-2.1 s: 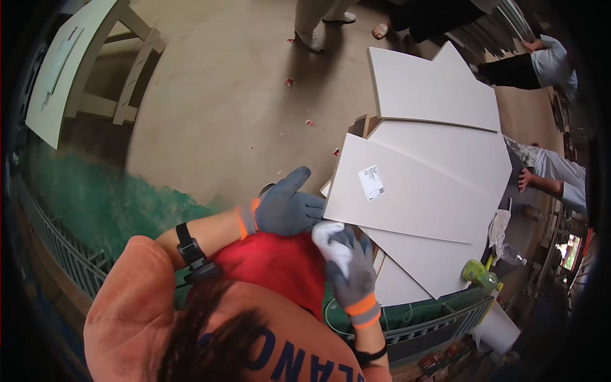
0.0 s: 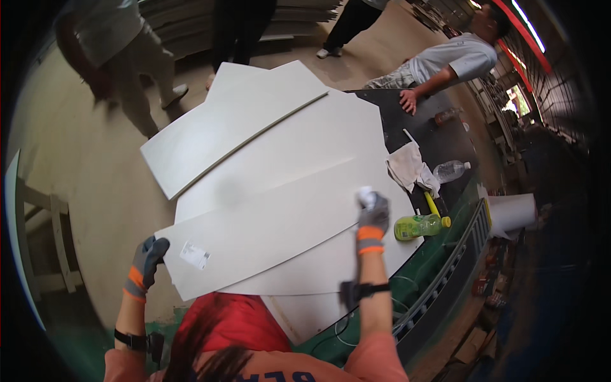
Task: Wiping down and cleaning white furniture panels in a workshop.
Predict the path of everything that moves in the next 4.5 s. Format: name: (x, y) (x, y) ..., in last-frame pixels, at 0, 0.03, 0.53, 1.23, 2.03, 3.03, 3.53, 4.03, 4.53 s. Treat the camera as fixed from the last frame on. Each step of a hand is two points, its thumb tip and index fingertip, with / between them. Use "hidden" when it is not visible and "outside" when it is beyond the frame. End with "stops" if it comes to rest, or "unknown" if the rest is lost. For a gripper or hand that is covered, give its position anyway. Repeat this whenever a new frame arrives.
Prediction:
white wiping cloth: (366, 198) (384, 195) (345, 176) (196, 234) (278, 298) (240, 170) (302, 237) (319, 247) (234, 234)
narrow white panel with label: (272, 227) (279, 228) (269, 230) (278, 214) (267, 229) (226, 125) (240, 127) (247, 127) (235, 128)
narrow white panel: (234, 124) (234, 124) (234, 124) (234, 124) (234, 124) (234, 124) (234, 124) (234, 124) (246, 140)
left hand: (163, 241)/(171, 240) (166, 241)/(174, 240) (169, 211)/(170, 232) (155, 206)/(176, 219) (184, 207)/(174, 225) (156, 127)/(157, 135) (177, 129)/(172, 137) (194, 127)/(184, 138) (200, 129)/(193, 148)
right hand: (359, 207)/(365, 199) (383, 200)/(388, 193) (343, 182)/(350, 171) (196, 233)/(189, 215) (278, 287)/(274, 283) (243, 143)/(247, 154) (317, 215)/(306, 216) (335, 239)/(330, 228) (220, 258)/(217, 229)

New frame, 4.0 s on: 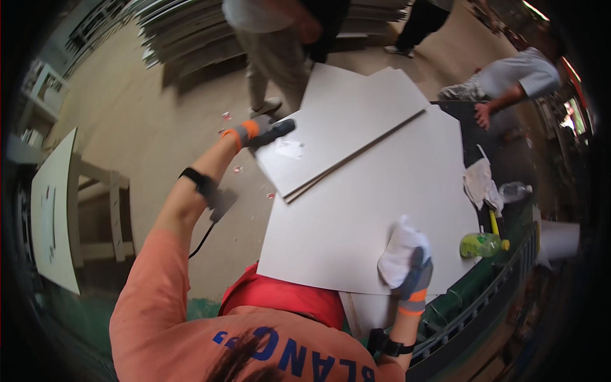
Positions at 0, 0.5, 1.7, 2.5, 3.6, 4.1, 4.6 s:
white wiping cloth: (401, 252) (324, 231) (283, 235) (209, 130) (249, 38) (237, 19) (224, 25)
narrow white panel with label: (346, 132) (333, 131) (237, 165) (135, 32) outside stops
narrow white panel: (348, 159) (327, 141) (216, 158) (125, 33) outside outside hidden
left hand: (293, 125)/(277, 133) (301, 128)/(288, 144) (203, 232)/(208, 226) (134, 87)/(137, 89) outside outside (229, 24)/(240, 32)
right hand: (418, 247)/(412, 236) (305, 252)/(309, 224) (287, 218)/(269, 214) (210, 111)/(210, 117) (263, 37)/(254, 35) (247, 10)/(246, 17) (232, 9)/(238, 16)

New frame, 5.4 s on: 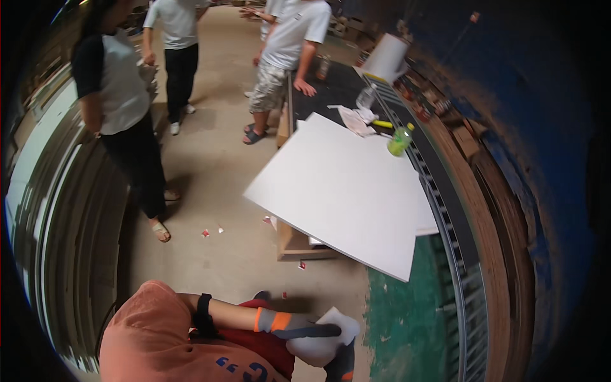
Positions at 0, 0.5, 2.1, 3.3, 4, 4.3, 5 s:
white wiping cloth: (325, 338) (397, 280) hidden (394, 177) (374, 182) (376, 176) (396, 213)
green bottle with yellow cap: (400, 140) (400, 140) (401, 134) (374, 147) (365, 135) (359, 143) (342, 100)
left hand: (323, 337)/(338, 331) (340, 220)/(343, 202) (402, 142)/(393, 135) (361, 161)/(376, 153) (359, 149)/(367, 148) (354, 157)/(363, 155) (347, 106)/(341, 99)
right hand: (343, 335)/(334, 324) (406, 280)/(402, 271) (408, 220)/(394, 221) (413, 176)/(392, 171) (397, 176)/(375, 173) (397, 173)/(376, 169) (415, 210)/(400, 207)

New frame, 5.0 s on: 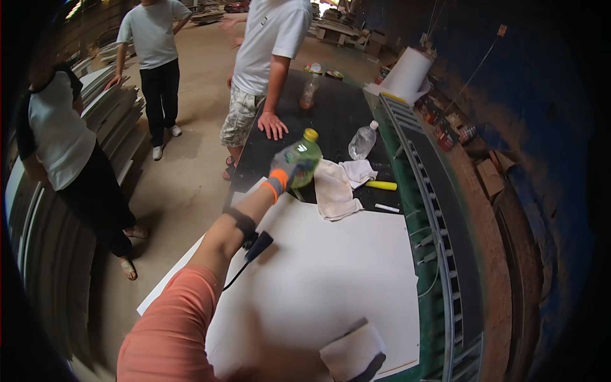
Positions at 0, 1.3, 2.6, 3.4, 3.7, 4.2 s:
white wiping cloth: (351, 351) outside outside outside (248, 365) outside
large white grooved panel: (305, 282) (305, 282) (305, 282) (288, 290) (297, 283) (286, 280)
green bottle with yellow cap: (302, 160) (289, 162) stops
left hand: (315, 164)/(310, 151) (279, 369)/(292, 349) (277, 369)/(291, 352) (160, 274)/(158, 273) (153, 263)/(151, 267) (151, 261)/(150, 263)
right hand: (378, 357)/(364, 338) outside outside outside/(290, 376) (235, 368)/(256, 355) outside

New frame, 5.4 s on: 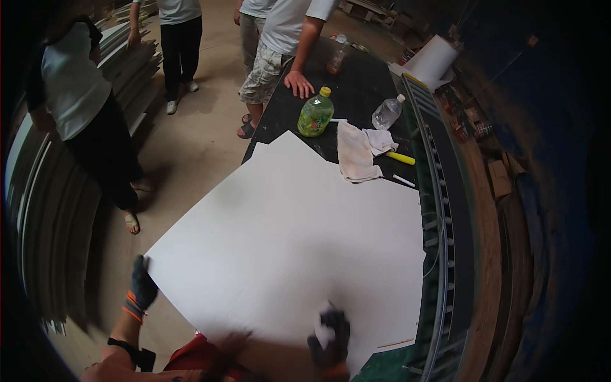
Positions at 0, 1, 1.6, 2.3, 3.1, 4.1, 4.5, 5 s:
white wiping cloth: (327, 323) (369, 335) (353, 370) outside (378, 366) (400, 362) (385, 371) (391, 373)
large white grooved panel: (291, 253) (385, 182) outside (300, 310) (315, 304) (326, 293) (325, 286) (335, 295)
right hand: (322, 331)/(343, 315) (397, 342)/(375, 321) (411, 373)/(410, 362) outside/(344, 378) (369, 367)/(384, 367) (385, 364)/(402, 360) (358, 374)/(380, 369) (382, 376)/(393, 371)

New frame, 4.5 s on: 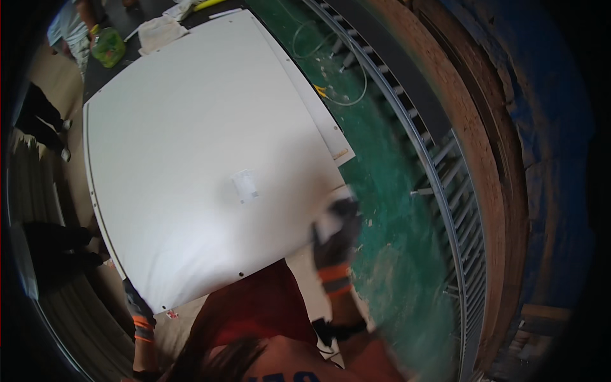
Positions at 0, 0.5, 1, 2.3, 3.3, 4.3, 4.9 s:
white wiping cloth: (336, 208) (345, 207) (388, 182) (234, 28) (150, 76) (113, 210) (125, 247)
large white grooved panel: (205, 158) (209, 158) (203, 159) (144, 153) (142, 168) (135, 196) (156, 198)
left hand: (124, 285)/(128, 275) (121, 295)/(128, 279) (123, 289)/(132, 282) (136, 279)/(138, 280) (160, 300)/(175, 309) (159, 329)/(167, 312) (179, 326)/(179, 303)
right hand: (302, 229)/(325, 208) (333, 216)/(348, 202) (398, 193)/(386, 178) (227, 37)/(232, 25) (148, 86)/(147, 66) (120, 220)/(107, 214) (129, 261)/(124, 250)

